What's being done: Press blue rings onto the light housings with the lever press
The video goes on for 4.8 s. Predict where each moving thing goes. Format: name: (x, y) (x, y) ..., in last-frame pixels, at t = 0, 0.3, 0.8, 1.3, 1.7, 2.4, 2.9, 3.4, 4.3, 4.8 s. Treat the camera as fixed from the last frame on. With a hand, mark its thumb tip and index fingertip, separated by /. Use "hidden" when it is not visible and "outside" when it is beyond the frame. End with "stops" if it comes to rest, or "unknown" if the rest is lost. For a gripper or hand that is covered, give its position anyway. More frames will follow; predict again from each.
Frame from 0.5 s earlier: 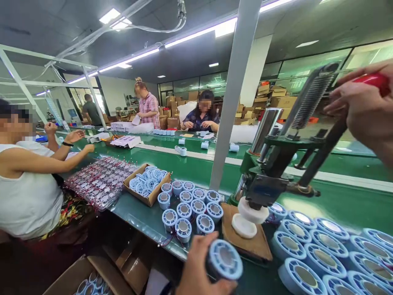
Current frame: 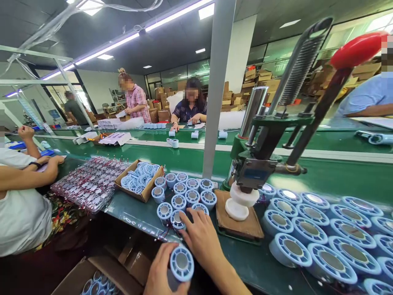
press lever with red knob: (357, 51) (357, 51) (357, 51) (357, 51) (357, 51) (357, 51) (357, 51) (357, 51) (340, 51) (357, 46)
light blue light housing: (181, 265) (184, 251) (187, 233) (193, 244) (183, 221) stops
light blue light housing: (178, 220) (179, 223) (237, 231) (241, 240) (226, 244) (229, 246) (229, 250) (228, 250) (224, 211) (240, 206)
blue slotted ring: hidden hidden hidden hidden hidden (128, 176) (229, 246) (229, 245) (224, 208) hidden
right hand: (186, 228)/(180, 215) (178, 231)/(177, 214) (237, 238)/(241, 223) (236, 244)/(239, 230) (228, 252)/(220, 237) (226, 253)/(222, 244) (229, 257)/(224, 233) (235, 260)/(237, 229) (371, 15)/(316, 47) outside/(345, 43)

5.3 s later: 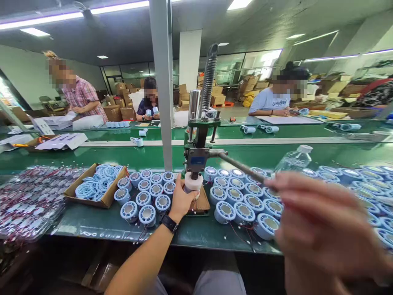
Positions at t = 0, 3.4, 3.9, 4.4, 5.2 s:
light blue light housing: hidden hidden hidden (150, 208) (142, 207)
light blue light housing: hidden hidden hidden (170, 190) (162, 213)

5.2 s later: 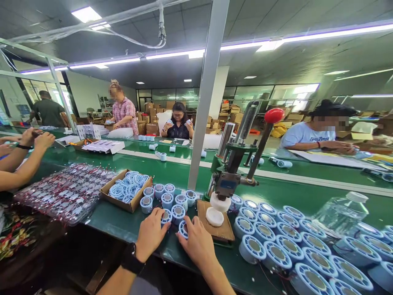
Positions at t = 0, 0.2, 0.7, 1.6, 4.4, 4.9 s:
light blue light housing: (165, 218) (166, 217) (166, 222) (176, 241) hidden hidden
light blue light housing: (178, 213) (178, 213) (178, 213) (179, 221) hidden hidden
left hand: (165, 221)/(166, 213) (166, 220)/(166, 212) (166, 224)/(169, 218) (171, 220)/(175, 213) unknown
right hand: (182, 232)/(184, 219) (180, 235)/(178, 214) (185, 230)/(179, 221) (171, 261)/(172, 217) unknown

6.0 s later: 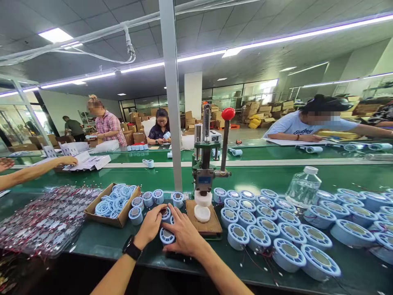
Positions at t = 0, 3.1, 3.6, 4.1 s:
light blue light housing: (177, 199) hidden (181, 206) (171, 217)
light blue light housing: (158, 196) hidden hidden (162, 231)

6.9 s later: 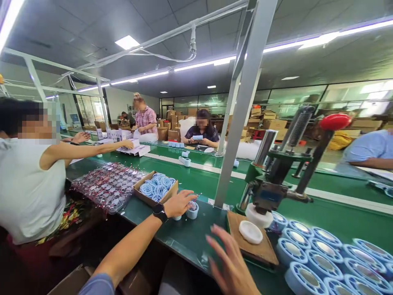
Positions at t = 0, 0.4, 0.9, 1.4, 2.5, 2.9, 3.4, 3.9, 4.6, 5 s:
light blue light housing: (192, 210) (196, 216) (230, 259) (237, 262) (229, 259) (237, 221) (253, 231) (253, 231) (257, 229) (217, 200)
blue slotted ring: hidden hidden hidden (200, 239) (230, 254) (238, 217) (247, 221) (255, 226) (258, 225) (217, 197)
light blue light housing: (177, 216) (177, 216) (177, 216) (177, 216) (177, 216) (177, 216) (177, 216) (199, 225) (210, 222) (210, 222)
blue slotted ring: hidden hidden hidden hidden hidden hidden hidden hidden (161, 186) (186, 227)
left hand: (188, 204)/(195, 199) (165, 181)/(162, 179) (165, 176)/(164, 176) (198, 231)/(201, 229) (233, 262)/(226, 240) (252, 229)/(244, 214) (229, 219)/(223, 203) (197, 228)/(204, 222) (167, 191)/(167, 191) (182, 236)/(186, 227)
right hand: (206, 243)/(205, 227) (197, 222)/(191, 215) (232, 267)/(222, 254) (239, 271)/(228, 257) (243, 270)/(233, 241) (351, 108)/(320, 114) unknown

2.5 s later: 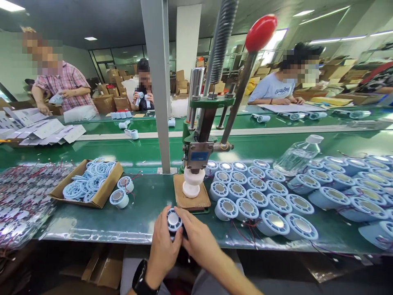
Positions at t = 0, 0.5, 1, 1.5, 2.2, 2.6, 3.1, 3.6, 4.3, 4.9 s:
press lever with red knob: (261, 33) (251, 33) hidden hidden (254, 37) (254, 37) (254, 37) (254, 37) (254, 37) hidden
light blue light housing: (174, 223) (177, 185) (192, 187) (192, 187) (193, 186) (159, 171) (159, 177) stops
blue slotted ring: (174, 218) (177, 182) (185, 183) (192, 183) (193, 182) (159, 168) (159, 174) stops
light blue light housing: (119, 198) (119, 198) (119, 198) (144, 205) (153, 199) (153, 199) (151, 204) (160, 222) (160, 222) (176, 189)
blue slotted ring: hidden hidden hidden hidden (81, 187) (132, 214) (121, 211) (160, 216) (160, 216) (176, 186)
left hand: (176, 226)/(170, 207) (187, 191)/(182, 177) (167, 189)/(162, 174) (141, 212)/(148, 201) (93, 188)/(96, 187) (127, 226)/(131, 214) (123, 215)/(113, 203) (158, 222)/(155, 198) (160, 224)/(155, 198) (182, 197)/(177, 181)
right hand: (184, 229)/(173, 209) (264, 4)/(234, 30) unknown

